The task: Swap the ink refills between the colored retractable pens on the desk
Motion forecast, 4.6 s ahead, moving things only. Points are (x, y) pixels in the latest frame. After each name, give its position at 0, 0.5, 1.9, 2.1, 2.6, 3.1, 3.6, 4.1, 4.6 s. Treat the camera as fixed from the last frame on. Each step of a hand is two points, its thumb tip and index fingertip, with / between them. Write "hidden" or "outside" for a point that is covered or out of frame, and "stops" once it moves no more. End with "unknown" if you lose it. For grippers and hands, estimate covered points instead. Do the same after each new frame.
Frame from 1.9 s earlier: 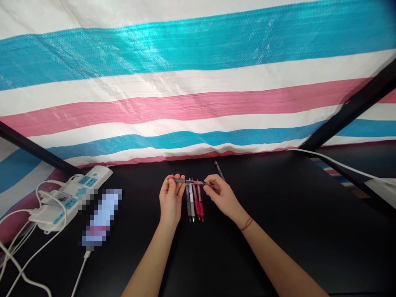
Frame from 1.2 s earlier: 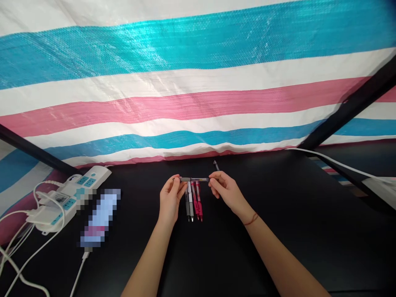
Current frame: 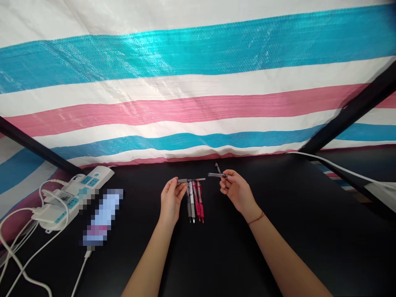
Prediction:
black retractable pen: (192, 180) (195, 180) (200, 180) (201, 179) (200, 180) (200, 179) (200, 181) stops
left hand: (176, 179)/(176, 179) (180, 178)/(180, 179) (185, 181)/(183, 178) (184, 180)/(183, 178) (185, 180)/(183, 178) (183, 180)/(181, 178) (183, 180)/(182, 178) (186, 182)/(184, 181) (192, 184)/(193, 181)
right hand: (226, 179)/(226, 175) (228, 179)/(226, 178) (218, 177)/(216, 181) (219, 177)/(216, 177) (216, 179)/(215, 185) (214, 182)/(214, 177) (215, 181)/(214, 185) (218, 178)/(220, 189) (223, 174)/(219, 174)

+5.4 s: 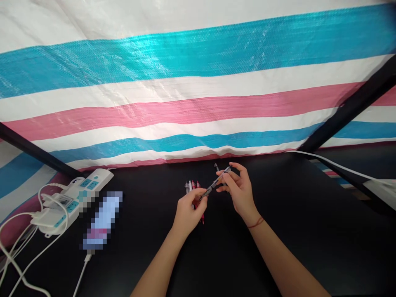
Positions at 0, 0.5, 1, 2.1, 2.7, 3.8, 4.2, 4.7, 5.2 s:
black retractable pen: (213, 185) (218, 186) (219, 190) (219, 193) (218, 193) (225, 174) (221, 175) stops
left hand: (208, 199)/(208, 193) (216, 203)/(216, 194) (218, 206)/(219, 198) (216, 206)/(218, 200) (216, 206)/(218, 200) (201, 198)/(200, 187) (198, 198)/(198, 186) (196, 196)/(197, 183) (195, 193)/(196, 184)
right hand: (224, 173)/(229, 165) (220, 177)/(222, 171) (217, 180)/(218, 170) (216, 181)/(218, 173) (216, 181)/(218, 174) (228, 178)/(228, 174) (224, 178)/(221, 178) (199, 196)/(200, 201) (204, 189)/(209, 192)

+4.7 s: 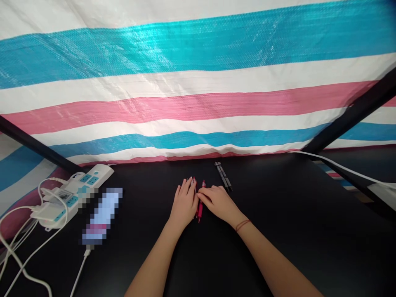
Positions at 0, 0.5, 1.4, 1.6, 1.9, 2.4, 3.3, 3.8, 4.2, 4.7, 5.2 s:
red retractable pen: (201, 201) (207, 194) (200, 180) (197, 182) (196, 180) (202, 181) (200, 180) (200, 179) (201, 178) (196, 178) (201, 177)
left hand: (196, 195)/(198, 182) (195, 192)/(196, 183) (184, 180)/(184, 174) (181, 180)/(180, 177) (180, 179)/(179, 177) (185, 181)/(184, 179) (186, 181)/(185, 180) (186, 181)/(184, 180) (183, 179)/(183, 179) stops
right hand: (199, 194)/(200, 200) (205, 188)/(209, 191) (215, 175)/(214, 188) (212, 182)/(213, 191) (212, 180)/(208, 182) (217, 175)/(214, 182) (216, 178)/(215, 177) (215, 179)/(215, 180) (219, 177)/(219, 174) (235, 174)/(234, 172) (230, 173)/(231, 171)

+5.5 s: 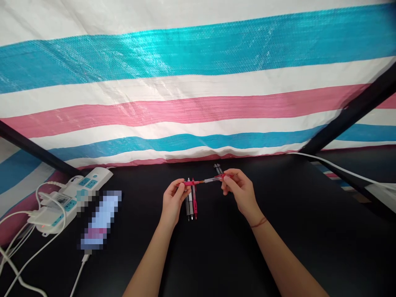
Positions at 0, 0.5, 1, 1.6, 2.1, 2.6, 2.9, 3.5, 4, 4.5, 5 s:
red retractable pen: (202, 181) (201, 181) (200, 182) (198, 183) (199, 183) (199, 182) (199, 183) (199, 183) (203, 185) (213, 188) (219, 196)
left hand: (184, 183)/(183, 181) (186, 183)/(184, 181) (186, 184)/(185, 181) (184, 183)/(180, 178) (185, 183)/(181, 181) (185, 183)/(182, 181) (184, 183)/(181, 181) (186, 184)/(184, 181) (195, 192)/(197, 187) (209, 199)/(213, 200) (225, 208)/(222, 205)
right hand: (224, 176)/(225, 175) (218, 179)/(219, 176) (216, 179)/(217, 185) (216, 183)/(214, 180) (215, 182)/(214, 187) (214, 186)/(213, 178) (213, 186)/(212, 178) (215, 183)/(216, 191) (217, 181)/(214, 179) (223, 175)/(224, 170) (218, 182)/(219, 175)

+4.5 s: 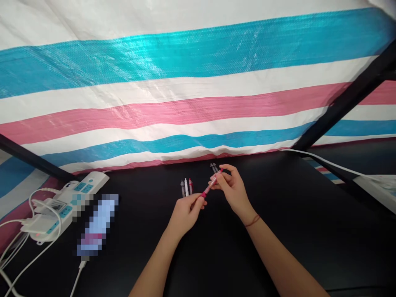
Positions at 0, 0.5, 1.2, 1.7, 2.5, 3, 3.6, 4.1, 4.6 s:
red retractable pen: (209, 188) (217, 196) (221, 198) (221, 194) (210, 188) (227, 174) (227, 175) (221, 173) (221, 173)
red retractable pen: (191, 188) (191, 188) (191, 188) (191, 188) (191, 188) (191, 188) (191, 188) (191, 188) (195, 198)
left hand: (205, 199)/(209, 200) (220, 207)/(219, 204) (220, 206)/(221, 204) (219, 204)/(220, 205) (212, 201)/(214, 199) unknown
right hand: (218, 175)/(219, 170) (213, 182)/(214, 174) (212, 183)/(211, 175) (214, 181)/(214, 174) (207, 186)/(205, 186) (230, 177)/(229, 174) (228, 179)/(227, 179) (214, 182)/(210, 181) (192, 202)/(193, 203)

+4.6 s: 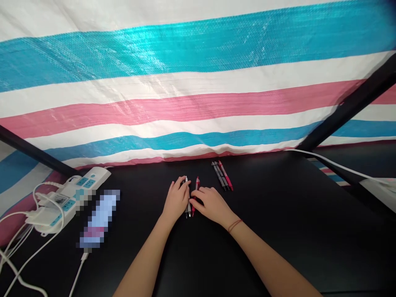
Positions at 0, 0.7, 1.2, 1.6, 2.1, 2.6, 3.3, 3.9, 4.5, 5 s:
red retractable pen: (196, 196) (205, 181) (189, 183) (184, 185) (187, 179) (190, 179) (190, 180) (192, 181) (184, 177) (191, 175)
left hand: (187, 188)/(192, 182) (194, 190)/(198, 185) (173, 178)/(177, 175) (167, 178)/(170, 178) (174, 178)/(174, 178) (180, 179)/(179, 182) (179, 179)/(178, 178) (179, 179)/(179, 180) (173, 178)/(174, 179) (173, 178)/(173, 178)
right hand: (192, 200)/(194, 201) (210, 176)/(211, 184) (202, 181)/(209, 197) (196, 191)/(198, 196) (204, 182)/(203, 183) (208, 178)/(209, 182) (207, 181)/(207, 185) (208, 179)/(206, 184) (226, 173)/(223, 171) (220, 174)/(221, 172)

